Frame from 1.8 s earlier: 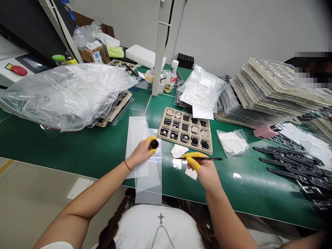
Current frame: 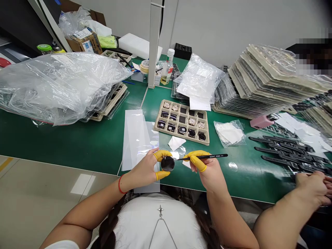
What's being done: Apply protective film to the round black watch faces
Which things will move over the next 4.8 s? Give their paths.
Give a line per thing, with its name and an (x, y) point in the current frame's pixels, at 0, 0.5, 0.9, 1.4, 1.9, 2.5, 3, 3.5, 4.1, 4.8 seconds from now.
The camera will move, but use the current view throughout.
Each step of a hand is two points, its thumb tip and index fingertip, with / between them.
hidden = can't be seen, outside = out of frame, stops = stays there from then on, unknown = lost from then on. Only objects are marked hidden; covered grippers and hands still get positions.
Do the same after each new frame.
black tweezers: (203, 157) (202, 157) (227, 154) (210, 151) stops
small white and yellow scraper card: (187, 163) (187, 163) (187, 163) (189, 160) (173, 167) (174, 160) (176, 161) (174, 165) (179, 166) (174, 169)
clear round protective film: (174, 158) (173, 159) (167, 164) hidden hidden hidden hidden hidden hidden hidden
right hand: (190, 157)/(189, 159) (189, 156)/(188, 159) (214, 151)/(208, 151) (191, 163)/(190, 154) (173, 168)/(172, 168) (174, 159)/(175, 162) (177, 159)/(177, 163) (180, 164)/(180, 171) (182, 165)/(179, 165) (180, 173)/(171, 168)

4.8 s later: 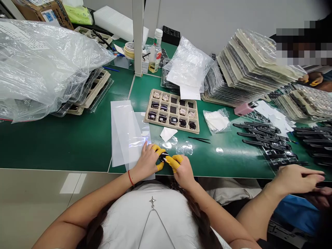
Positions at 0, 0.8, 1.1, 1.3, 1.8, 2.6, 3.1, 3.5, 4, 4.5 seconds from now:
round black watch face: (164, 157) (164, 158) (163, 159) (163, 158) (162, 158) (166, 157) (166, 157) (167, 157) (166, 158) (178, 108)
small white and yellow scraper card: (167, 159) (170, 156) (165, 147) (166, 147) (165, 148) (171, 148) (178, 146) (178, 155) (170, 148) (189, 144)
left hand: (162, 162)/(165, 153) (165, 164)/(166, 148) (164, 163)/(165, 152) (164, 164)/(166, 144) (164, 163)/(167, 145) (164, 163)/(167, 141) (166, 162)/(169, 143) (166, 163)/(169, 144) (163, 162)/(169, 146) (175, 112)/(177, 102)
right hand: (173, 163)/(164, 158) (171, 156)/(169, 156) (165, 151)/(162, 154) (165, 150)/(161, 152) (164, 152)/(161, 155) (171, 148)/(168, 149) (178, 145)/(175, 146) (179, 154)/(178, 159) (172, 148)/(169, 147) (194, 150)/(192, 143)

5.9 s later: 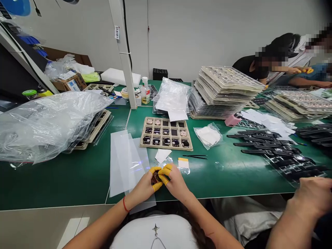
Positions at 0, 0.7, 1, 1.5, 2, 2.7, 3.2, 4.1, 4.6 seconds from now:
round black watch face with rose-gold back: (156, 178) (148, 172) (152, 174) (151, 174) (153, 174) (148, 174) (132, 171) (139, 153) (140, 153)
black tweezers: (195, 156) (195, 156) (195, 156) (193, 156) (193, 157) (192, 156) (200, 160) (148, 154) (149, 155)
small white wiping cloth: (162, 155) (157, 171) (155, 173) (167, 158) stops
left hand: (162, 183)/(163, 171) (152, 179)/(150, 166) (155, 181)/(155, 168) (154, 181)/(152, 169) (156, 181)/(155, 169) (152, 179)/(150, 166) (132, 175)/(134, 167) (139, 157)/(140, 149) (139, 157)/(141, 149)
right hand: (161, 174)/(159, 175) (153, 168)/(152, 168) (155, 174)/(149, 173) (194, 155)/(194, 149) (182, 173)/(176, 162) (193, 159)/(189, 155) (204, 165)/(201, 164) (141, 159)/(145, 157) (142, 160)/(144, 159)

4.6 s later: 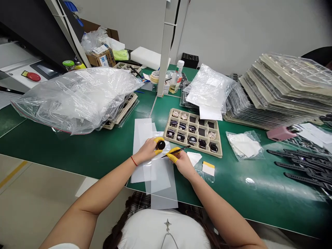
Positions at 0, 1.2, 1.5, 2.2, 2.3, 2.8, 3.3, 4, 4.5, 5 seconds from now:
round black watch face with rose-gold back: (161, 145) (178, 174) (178, 174) (178, 176) (178, 176) (178, 177) (177, 177) (186, 183) stops
black tweezers: (176, 151) (223, 176) (221, 177) (219, 175) (219, 175) (218, 175) (227, 174) (224, 167) stops
small white and yellow scraper card: (209, 168) hidden hidden hidden hidden hidden hidden (209, 169) (189, 185) (195, 183)
clear round protective film: (160, 158) (188, 176) (185, 177) (185, 175) (185, 175) (184, 176) (177, 177) hidden hidden hidden
left hand: (162, 150)/(164, 142) (180, 181)/(183, 171) (181, 183)/(182, 172) (180, 184)/(182, 172) (180, 184)/(182, 172) (180, 185)/(182, 173) (179, 184)/(182, 173) (183, 189)/(189, 174) stops
right hand: (167, 155)/(168, 154) (205, 177)/(204, 174) (204, 177)/(203, 174) (202, 175)/(202, 172) (202, 174)/(202, 172) (202, 175)/(201, 172) (214, 173)/(213, 168) (206, 173)/(210, 164) (186, 188)/(183, 187) (194, 182)/(191, 184)

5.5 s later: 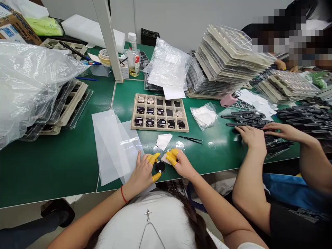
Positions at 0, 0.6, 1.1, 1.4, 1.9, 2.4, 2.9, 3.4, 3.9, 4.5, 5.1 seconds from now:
round black watch face with rose-gold back: (160, 167) (160, 167) (159, 168) (159, 167) (161, 168) (161, 168) (161, 169) (161, 169) (161, 169) (161, 168) (165, 159)
small white and yellow scraper card: (167, 158) (159, 152) (158, 153) (158, 153) (159, 177) (158, 178) (162, 177) (166, 175) (170, 164) (165, 163) (168, 159)
left hand: (159, 172)/(160, 156) (159, 172)/(160, 154) (158, 172)/(160, 155) (158, 171)/(160, 154) (160, 175)/(163, 163) (159, 174)/(162, 163) (161, 175)/(162, 163) (161, 174)/(163, 162) (160, 174)/(161, 163) (160, 173)/(162, 157) (162, 171)/(165, 153)
right hand: (166, 156)/(170, 162) (156, 158)/(159, 159) (158, 162)/(159, 164) (160, 160)/(156, 161) (164, 177)/(158, 177) (162, 179)/(157, 178) (167, 178)/(158, 176) (170, 174)/(163, 176) (172, 164)/(172, 170) (166, 161)/(167, 164) (167, 155)/(164, 147)

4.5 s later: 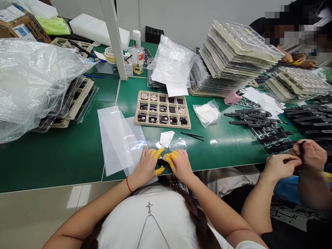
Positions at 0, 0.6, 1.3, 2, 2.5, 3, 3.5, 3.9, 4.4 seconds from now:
round black watch face with rose-gold back: (162, 163) (166, 153) (172, 109) stops
round black watch face with rose-gold back: (182, 110) (182, 110) (181, 111) (157, 132) (158, 137) (153, 129) (150, 133) (154, 131) (153, 128)
small white and yellow scraper card: (167, 158) (169, 154) (172, 150) stops
small white wiping cloth: (167, 138) (167, 138) (167, 138) hidden hidden (166, 138) (150, 131) (158, 125) (162, 128)
left hand: (161, 167)/(163, 152) (163, 165)/(166, 147) (140, 157)/(141, 142) (159, 136)/(158, 130) (162, 140)/(159, 131) (157, 135)/(156, 124) (155, 138)/(157, 127) (157, 137)/(156, 126) (158, 133)/(155, 123)
right hand: (168, 156)/(168, 159) (168, 149)/(166, 142) (181, 112)/(183, 110) (156, 135)/(156, 131) (161, 131)/(160, 128) (169, 135)/(169, 133) (153, 131)/(150, 130) (158, 125)/(156, 125) (165, 126)/(164, 126)

